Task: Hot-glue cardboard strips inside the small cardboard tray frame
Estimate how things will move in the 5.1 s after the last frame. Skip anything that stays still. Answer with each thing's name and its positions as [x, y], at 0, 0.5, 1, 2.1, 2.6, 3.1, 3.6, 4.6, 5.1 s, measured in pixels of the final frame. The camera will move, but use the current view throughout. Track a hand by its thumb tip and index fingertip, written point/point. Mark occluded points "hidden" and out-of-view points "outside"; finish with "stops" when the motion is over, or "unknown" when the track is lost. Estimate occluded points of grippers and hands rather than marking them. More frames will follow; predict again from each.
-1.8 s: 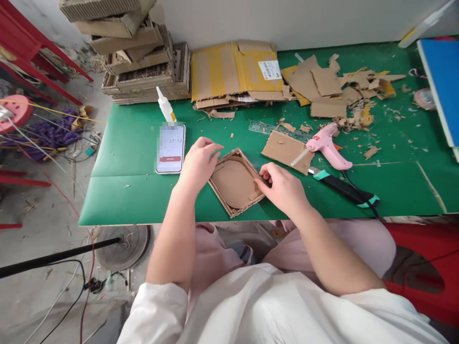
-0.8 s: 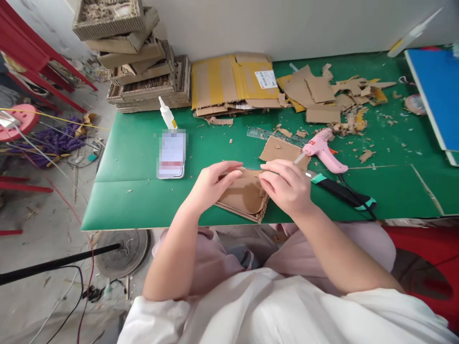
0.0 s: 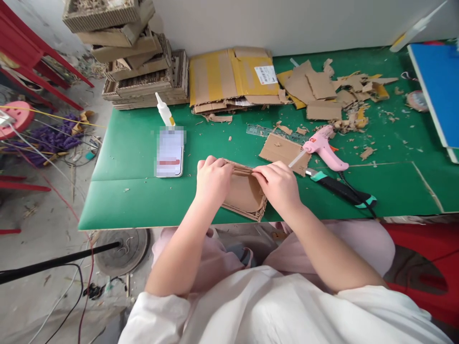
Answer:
thin cardboard strip: [242, 171] [243, 168] [240, 167] [240, 166] [242, 167] [237, 166] [244, 184] [245, 171] [252, 149]
left hand: [232, 169]/[231, 173] [230, 165]/[231, 169] [230, 165]/[227, 168] [226, 166]/[222, 172] [229, 166]/[224, 170] [226, 152]/[220, 158] [238, 156]/[237, 162] [232, 167]/[231, 172] [244, 169]/[242, 173]
right hand: [255, 172]/[252, 174] [255, 169]/[254, 173] [249, 166]/[250, 172] [252, 169]/[255, 171] [258, 169]/[256, 170] [255, 174]/[258, 178] [238, 178]/[239, 177] [254, 165]/[256, 168] [247, 157]/[249, 153]

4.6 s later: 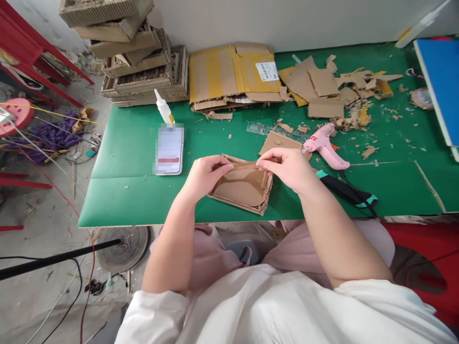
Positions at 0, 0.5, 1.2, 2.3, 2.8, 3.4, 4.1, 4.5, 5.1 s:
thin cardboard strip: [245, 169] [252, 147] [238, 165] [244, 163] [249, 164] [251, 165] [236, 161] [234, 161] [231, 162]
left hand: [232, 165]/[231, 170] [244, 167]/[242, 171] [228, 159]/[230, 160] [233, 161]/[230, 160] [239, 161]/[239, 162] [238, 161]/[239, 163] [222, 162]/[219, 163] [222, 163]/[221, 169] [224, 164]/[221, 166]
right hand: [254, 164]/[256, 166] [246, 155]/[248, 151] [248, 163]/[246, 166] [254, 163]/[252, 162] [259, 166]/[258, 159] [266, 168]/[260, 164] [238, 160]/[235, 157] [239, 162]/[238, 160] [235, 160]/[234, 163]

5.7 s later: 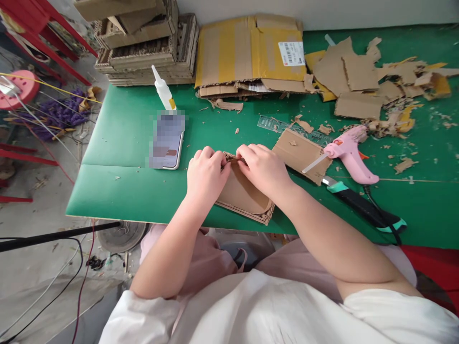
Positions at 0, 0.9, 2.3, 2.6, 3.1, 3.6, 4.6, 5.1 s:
thin cardboard strip: [235, 161] [284, 204] [322, 220] [320, 219] [310, 214] [300, 200] [305, 211] [300, 196]
left hand: [226, 163]/[221, 168] [291, 170]/[288, 174] [322, 173]/[305, 176] [324, 171]/[303, 176] [314, 169]/[295, 175] [316, 172]/[295, 176] [306, 172]/[295, 179] [307, 175]/[298, 175]
right hand: [242, 159]/[239, 159] [301, 167]/[295, 169] [320, 173]/[316, 178] [316, 174]/[310, 175] [313, 175]/[306, 178] [308, 174]/[304, 177] stops

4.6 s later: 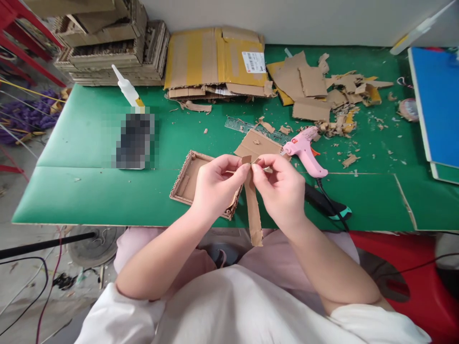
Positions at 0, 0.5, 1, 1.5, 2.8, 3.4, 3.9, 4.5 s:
thin cardboard strip: [252, 202] [250, 189] [257, 191] [255, 181] [253, 177] [250, 174] stops

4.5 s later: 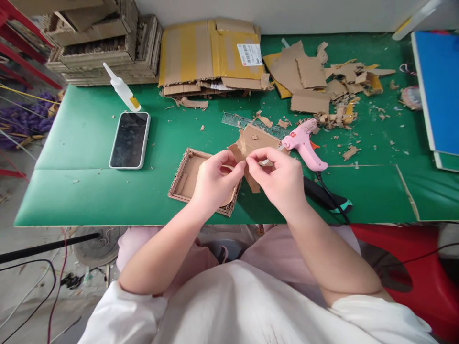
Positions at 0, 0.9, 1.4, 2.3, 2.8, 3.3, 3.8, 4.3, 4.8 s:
thin cardboard strip: [245, 168] [240, 160] [235, 159] [238, 163] [276, 193] [287, 209] [269, 232] [275, 261] [269, 256]
left hand: [244, 164]/[235, 172] [247, 164]/[236, 172] [242, 163]/[235, 172] [239, 168]/[237, 174] [266, 188]/[264, 194] [277, 214]/[277, 217] [266, 233]/[264, 237] [267, 251]/[268, 257] [270, 254]/[266, 252]
right hand: [248, 160]/[245, 164] [251, 163]/[249, 168] [246, 161]/[245, 164] [247, 165]/[245, 169] [267, 185]/[268, 188] [283, 214]/[283, 213] [275, 233]/[272, 231] [276, 254]/[274, 252] [273, 251]/[269, 249]

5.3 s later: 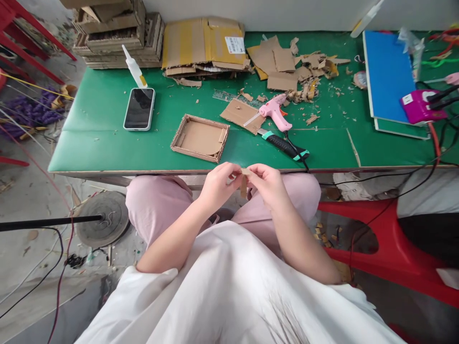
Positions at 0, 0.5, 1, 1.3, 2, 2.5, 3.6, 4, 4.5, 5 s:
thin cardboard strip: [244, 181] [241, 175] [242, 178] [239, 176] [237, 172] [239, 175] [239, 177] [240, 185] [234, 177] [238, 174]
left hand: [240, 175]/[242, 176] [239, 174]/[239, 175] [239, 175]/[239, 177] [240, 174]/[239, 175] [239, 170]/[235, 175] [241, 173]/[234, 179] [243, 174]/[236, 180] [243, 175]/[232, 187] [236, 170]/[225, 180] [237, 177]/[235, 177]
right hand: [243, 171]/[243, 176] [243, 172]/[241, 176] [242, 171]/[240, 177] [241, 173]/[241, 176] [242, 173]/[239, 171] [246, 174]/[243, 177] [246, 172]/[242, 175] [249, 169]/[246, 176] [237, 180]/[237, 183] [239, 176]/[237, 175]

